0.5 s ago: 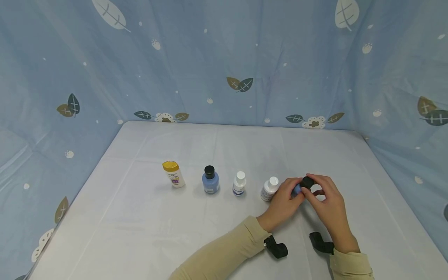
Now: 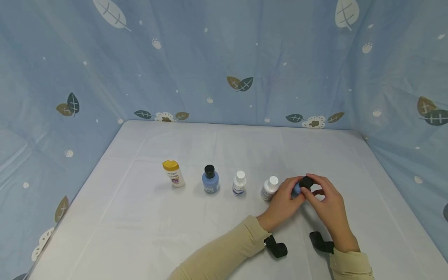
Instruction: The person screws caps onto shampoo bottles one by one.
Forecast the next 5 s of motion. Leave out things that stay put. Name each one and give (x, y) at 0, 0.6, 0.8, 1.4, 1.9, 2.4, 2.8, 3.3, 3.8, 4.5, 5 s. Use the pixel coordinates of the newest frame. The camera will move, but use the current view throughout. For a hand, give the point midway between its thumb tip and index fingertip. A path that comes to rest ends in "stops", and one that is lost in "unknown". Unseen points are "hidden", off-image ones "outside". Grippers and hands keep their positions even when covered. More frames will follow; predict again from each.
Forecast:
left hand: (306, 187) (305, 185) (305, 184) (309, 185) (226, 137) (159, 121) (149, 129) (145, 143) (130, 149) (136, 158) (214, 192)
right hand: (305, 185) (305, 182) (306, 181) (321, 170) (323, 147) (319, 147) (318, 147) (264, 162) (250, 177) (249, 180) (249, 174)

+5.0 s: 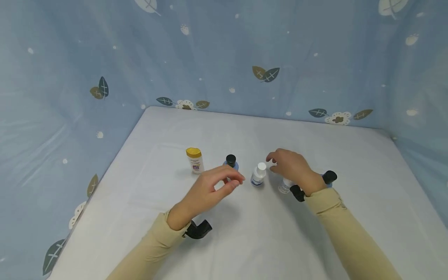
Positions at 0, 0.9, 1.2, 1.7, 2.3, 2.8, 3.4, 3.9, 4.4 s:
small white bottle cap: hidden (267, 168) (268, 168) (269, 164) (291, 160) (304, 162) (301, 167) (298, 170) (297, 170)
left hand: (238, 183) (250, 182) (256, 193) (278, 197) (283, 189) (284, 184) (294, 175) stops
right hand: (269, 168) (258, 173) (259, 175) (265, 169) (287, 160) (302, 163) (298, 167) (294, 173) (292, 173)

